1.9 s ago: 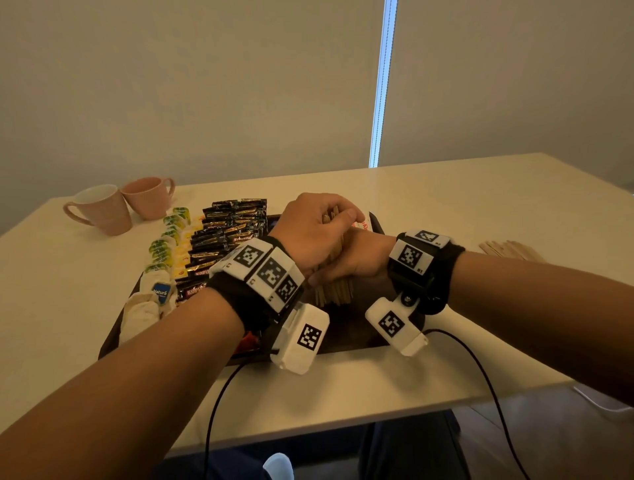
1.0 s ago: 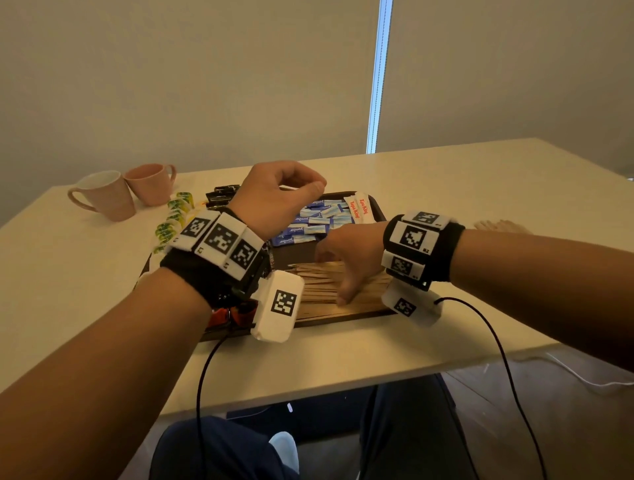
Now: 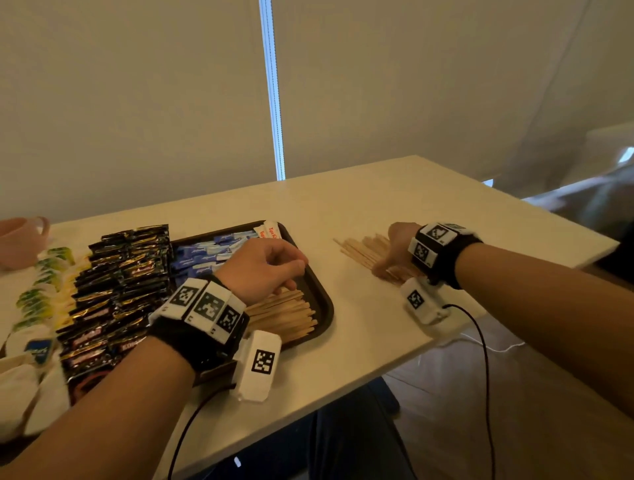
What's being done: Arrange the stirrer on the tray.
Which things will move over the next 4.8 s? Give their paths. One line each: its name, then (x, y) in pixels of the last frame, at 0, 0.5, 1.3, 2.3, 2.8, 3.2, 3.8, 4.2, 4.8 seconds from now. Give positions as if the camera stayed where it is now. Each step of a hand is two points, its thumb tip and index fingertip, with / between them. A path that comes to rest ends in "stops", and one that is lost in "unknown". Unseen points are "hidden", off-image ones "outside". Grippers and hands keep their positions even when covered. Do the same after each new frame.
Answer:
bundle of wooden stirrers: (378, 254) (358, 256) (281, 185) (261, 182) (239, 184) (199, 209) (204, 237) (219, 274) (238, 294)
left hand: (302, 261)/(309, 260) (295, 259)/(303, 258) (280, 216)/(274, 208) (243, 230)/(266, 236) (235, 176)/(233, 177) (242, 184)/(203, 111) (218, 210)/(216, 222) (183, 243)/(185, 238) (221, 272)/(225, 270)
right hand: (365, 274)/(391, 249) (366, 275)/(370, 251) (271, 215)/(287, 231) (226, 219)/(234, 230) (222, 216)/(236, 231) (214, 249)/(235, 261) (216, 259)/(220, 251) (240, 283)/(238, 274) (274, 250)/(266, 247)

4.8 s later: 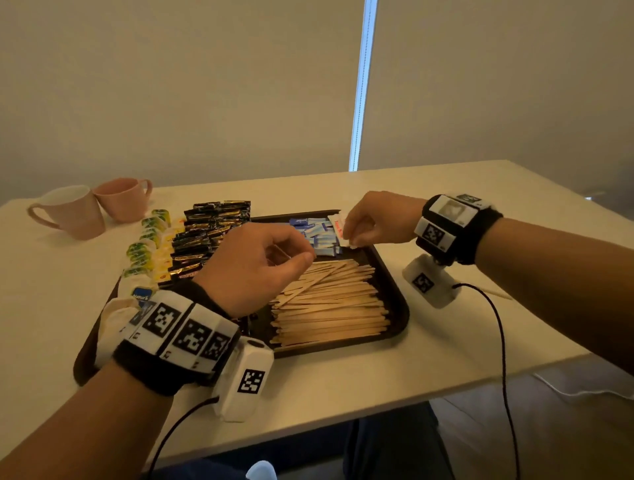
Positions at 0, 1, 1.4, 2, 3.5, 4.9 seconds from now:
bundle of wooden stirrers: (325, 280) (319, 281) (318, 279) (320, 281) (310, 218) (310, 218)
dark tray of sachets: (250, 285) (250, 285) (250, 285) (250, 285) (250, 285) (261, 222)
left hand: (312, 256)/(316, 255) (287, 237)/(290, 240) (268, 241)/(270, 242) (259, 238)/(262, 239) (137, 397)/(84, 333) (182, 280)/(146, 259)
right hand: (352, 242)/(344, 237) (317, 280)/(314, 271) (320, 283)/(317, 272) (294, 283)/(280, 264) (338, 346)/(336, 343) (328, 256)/(350, 228)

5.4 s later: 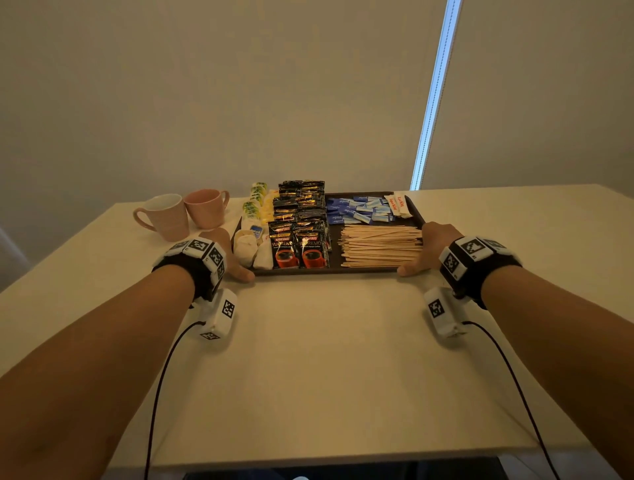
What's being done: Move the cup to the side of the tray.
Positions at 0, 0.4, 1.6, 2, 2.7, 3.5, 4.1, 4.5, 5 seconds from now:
pale mug with white inside: (167, 217) (167, 217) (167, 217) (171, 219) (139, 236) (210, 294) (412, 277) (472, 249) (463, 217)
pink cup: (206, 208) (206, 208) (206, 208) (211, 210) (182, 225) (263, 294) (480, 294) (544, 270) (520, 232)
left hand: (255, 279)/(225, 258) (252, 278)/(222, 250) (133, 218)/(127, 209) (134, 222)/(137, 213) (127, 241)/(123, 254) (211, 322)/(200, 324) (421, 310)/(410, 305) (485, 270)/(467, 262) (467, 236)/(449, 223)
right hand: (393, 268)/(418, 243) (393, 268)/(417, 243) (243, 202)/(234, 185) (234, 202)/(231, 198) (198, 229)/(206, 214) (275, 306)/(287, 306) (474, 309)/(486, 320) (532, 281)/(545, 285) (517, 239)/(531, 236)

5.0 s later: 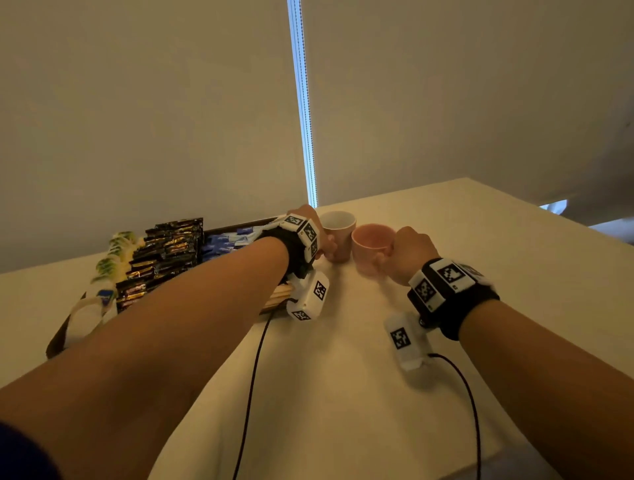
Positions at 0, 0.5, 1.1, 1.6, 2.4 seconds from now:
pale mug with white inside: (338, 236) (321, 218) (312, 213) (307, 211) (306, 210)
pink cup: (372, 249) (347, 226) (331, 221) (322, 219) (318, 221)
left hand: (337, 257)/(321, 246) (318, 232)/(306, 228) (306, 220)/(298, 219) (300, 218)/(291, 218) (298, 218)/(288, 220)
right hand: (377, 254)/(392, 247) (340, 235)/(351, 227) (318, 237)/(330, 228) (314, 234)/(326, 222) (309, 239)/(321, 232)

